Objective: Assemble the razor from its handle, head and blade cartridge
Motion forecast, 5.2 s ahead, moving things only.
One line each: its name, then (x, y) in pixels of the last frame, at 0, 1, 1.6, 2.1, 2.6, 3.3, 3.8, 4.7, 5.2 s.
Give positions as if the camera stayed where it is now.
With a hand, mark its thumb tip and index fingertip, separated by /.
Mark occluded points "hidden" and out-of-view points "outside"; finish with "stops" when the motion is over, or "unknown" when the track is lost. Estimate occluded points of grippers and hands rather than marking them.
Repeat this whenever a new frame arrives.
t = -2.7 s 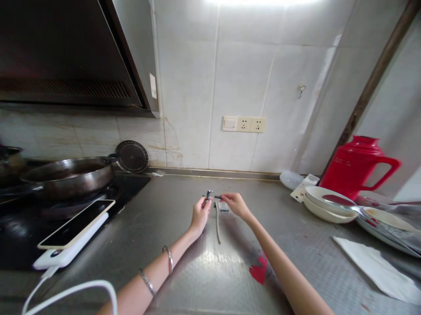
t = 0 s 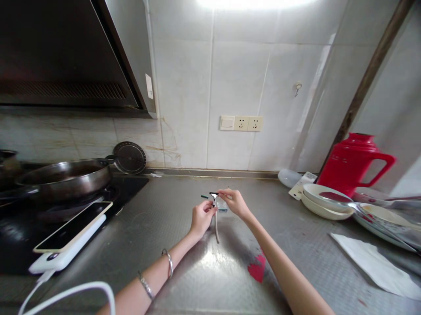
black and silver razor handle: (213, 200) (206, 202) (207, 204) (210, 212) stops
dark razor head: (214, 193) (204, 185) (205, 188) (207, 204) stops
left hand: (218, 208)/(216, 206) (207, 195)/(209, 194) (206, 197)/(209, 198) (198, 198)/(202, 199) (198, 198)/(203, 200) (196, 198)/(198, 198) (203, 196)/(204, 196) (203, 195)/(205, 196) (206, 203)/(208, 204)
right hand: (219, 194)/(215, 194) (218, 197)/(218, 205) (208, 205)/(214, 216) (211, 214)/(213, 221) (210, 213)/(213, 218) (234, 192)/(235, 200) (233, 194)/(234, 200) (230, 194)/(230, 199) (217, 202)/(215, 200)

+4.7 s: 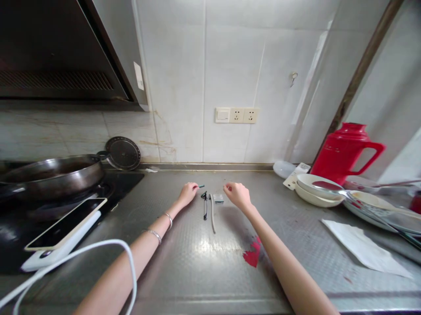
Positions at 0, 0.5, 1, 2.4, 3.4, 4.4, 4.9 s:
black and silver razor handle: (205, 207) (205, 207) (205, 207) (205, 207) (206, 203) (220, 198) (257, 202)
dark razor head: (204, 194) (204, 194) (204, 194) (204, 194) (203, 196) (216, 183) (248, 191)
dark green blade cartridge: (201, 186) (204, 195) (205, 197) (218, 199) (219, 200) hidden hidden
left hand: (199, 188)/(201, 189) (202, 195)/(204, 196) (203, 199)/(205, 200) (202, 200)/(203, 199) (208, 209)/(203, 211) (219, 200)/(214, 204) (215, 212)/(211, 213)
right hand: (226, 187)/(226, 191) (213, 195)/(211, 192) (209, 200)/(209, 198) (223, 199)/(222, 199) (225, 190)/(224, 191) (218, 192)/(218, 193) (253, 197)/(253, 198)

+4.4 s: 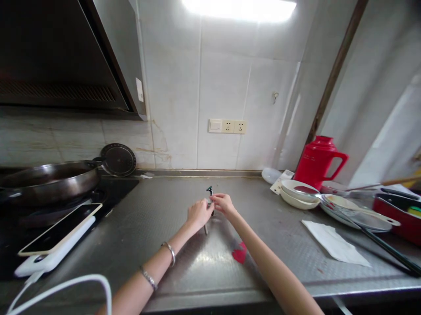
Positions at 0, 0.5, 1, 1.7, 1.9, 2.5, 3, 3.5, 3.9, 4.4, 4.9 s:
black and silver razor handle: (212, 200) (244, 204) (247, 207) stops
dark razor head: (209, 188) (239, 195) (242, 198) stops
long white curved handle: (206, 228) (206, 228) (208, 211) (222, 205) (239, 203) (257, 211) stops
clear plastic blade case: (211, 203) (211, 203) (211, 203) (211, 203) (211, 203) (211, 202) (212, 202) (227, 209) (254, 198) (262, 206) (261, 208)
left hand: (211, 204)/(207, 208) (208, 216)/(205, 217) (206, 213)/(204, 216) (224, 212)/(219, 211) (221, 210)/(216, 209) (210, 207)/(210, 198) (210, 207)/(212, 199) (225, 217)/(228, 203) (211, 210)/(214, 202) (200, 208)/(202, 203) (192, 207)/(195, 203)
right hand: (211, 197)/(211, 197) (243, 202)/(243, 202) (247, 204)/(246, 204) (219, 200)/(219, 201) (235, 196)/(234, 199) (254, 203)/(253, 203) (250, 199)/(249, 200) (230, 219)/(224, 204) (258, 207)/(252, 196) (267, 211)/(261, 202) (262, 204)/(259, 197)

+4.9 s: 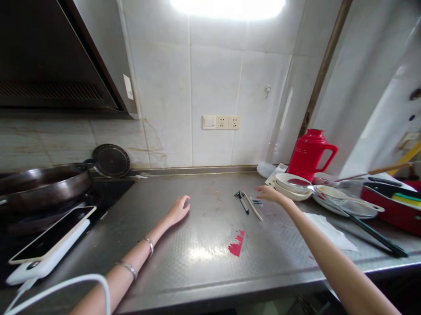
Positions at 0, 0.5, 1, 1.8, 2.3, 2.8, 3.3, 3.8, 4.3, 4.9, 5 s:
black and silver razor handle: (243, 203) (243, 203) (243, 203) (243, 203) (243, 203) (243, 203) (243, 204) (239, 200) (207, 196) (199, 205) (196, 206)
dark razor head: (237, 194) (237, 194) (237, 194) (237, 194) (237, 194) (237, 194) (238, 194) (232, 190) (201, 186) (195, 192) (194, 194)
left hand: (188, 205)/(191, 201) (176, 205)/(177, 200) (177, 206)/(178, 202) (177, 206)/(179, 203) (177, 206)/(179, 203) (177, 206)/(179, 203) (177, 206)/(178, 202) (176, 201)/(180, 197) (206, 192)/(204, 202) (199, 198)/(197, 204) (196, 200)/(194, 204)
right hand: (257, 198)/(254, 191) (228, 199)/(224, 194) (219, 202)/(217, 202) (220, 203)/(218, 203) (220, 203)/(217, 202) (227, 198)/(223, 194) (246, 206)/(244, 204) (244, 203)/(242, 202) (213, 203)/(212, 204) (207, 205)/(208, 210) (209, 205)/(210, 210)

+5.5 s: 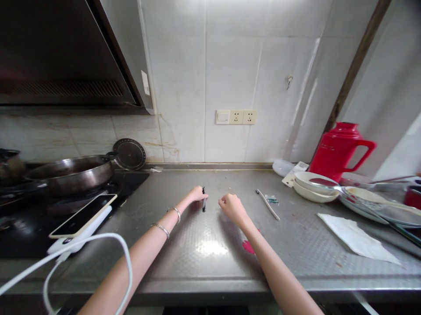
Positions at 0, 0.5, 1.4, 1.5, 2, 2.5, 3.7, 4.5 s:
long white curved handle: (268, 206) (268, 206) (268, 204) (267, 204) (233, 198) (214, 201) stops
clear plastic blade case: (272, 199) (272, 199) (272, 199) (272, 199) (272, 199) (272, 199) (272, 199) (260, 197)
right hand: (223, 201)/(223, 206) (228, 200)/(225, 202) (264, 201)/(269, 206) (264, 203)/(268, 207) (234, 199)/(237, 204) (213, 200)/(216, 203) (280, 200)/(268, 187) (263, 201)/(256, 190)

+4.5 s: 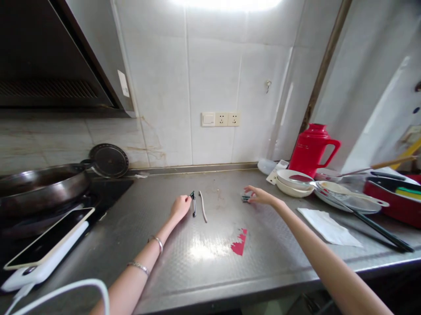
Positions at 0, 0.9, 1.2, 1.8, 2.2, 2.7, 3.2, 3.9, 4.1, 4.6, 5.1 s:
black and silver razor handle: (194, 205) (194, 205) (194, 205) (194, 205) (194, 205) (194, 205) (194, 205) (194, 206) (190, 202) (184, 201) (184, 203)
clear plastic blade case: (247, 198) (209, 200) stops
left hand: (189, 197)/(189, 206) (187, 198)/(188, 205) (178, 195)/(177, 198) (174, 199)/(171, 195) (174, 199)/(171, 195) (174, 199)/(171, 195) (188, 197)/(187, 199) (196, 199)/(194, 203) (191, 193)/(192, 199) stops
right hand: (250, 201)/(243, 191) (212, 205)/(207, 193) (217, 196)/(216, 191) (229, 196)/(229, 193) stops

